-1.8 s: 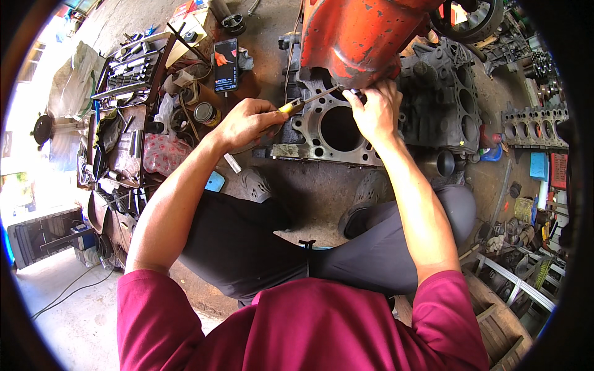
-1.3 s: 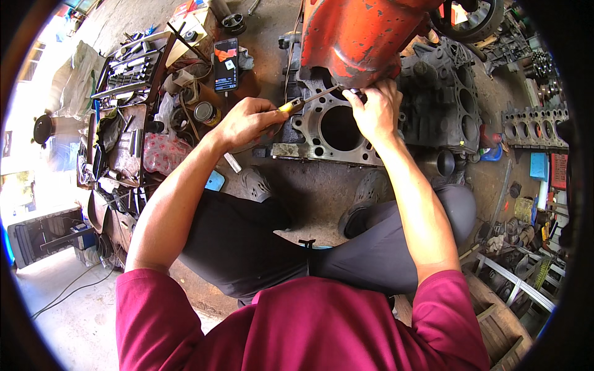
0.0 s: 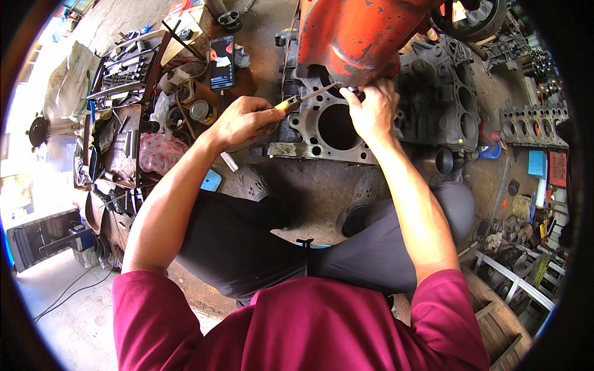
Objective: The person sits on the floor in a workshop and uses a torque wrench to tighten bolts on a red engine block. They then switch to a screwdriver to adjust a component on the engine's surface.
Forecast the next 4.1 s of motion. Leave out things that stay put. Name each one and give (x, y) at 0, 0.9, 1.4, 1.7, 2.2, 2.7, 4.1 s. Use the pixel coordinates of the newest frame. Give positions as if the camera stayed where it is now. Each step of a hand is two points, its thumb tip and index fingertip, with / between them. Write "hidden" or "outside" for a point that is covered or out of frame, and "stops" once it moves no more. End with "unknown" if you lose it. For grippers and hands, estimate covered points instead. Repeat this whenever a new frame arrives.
yellow-handled screwdriver: (289, 103) (288, 100) (287, 100) (286, 99) (287, 103) (286, 99) (275, 100)
left hand: (280, 113)/(273, 125) (272, 98)/(279, 111) (275, 102)/(272, 116) (279, 111)/(267, 101) (279, 100)/(274, 124) (287, 108)/(263, 112) (271, 112)/(243, 110)
right hand: (341, 92)/(357, 88) (343, 92)/(355, 89) (343, 93)/(354, 89) (344, 92)/(354, 89) (344, 92)/(355, 88) (346, 93)/(353, 85) (358, 109)/(371, 95)

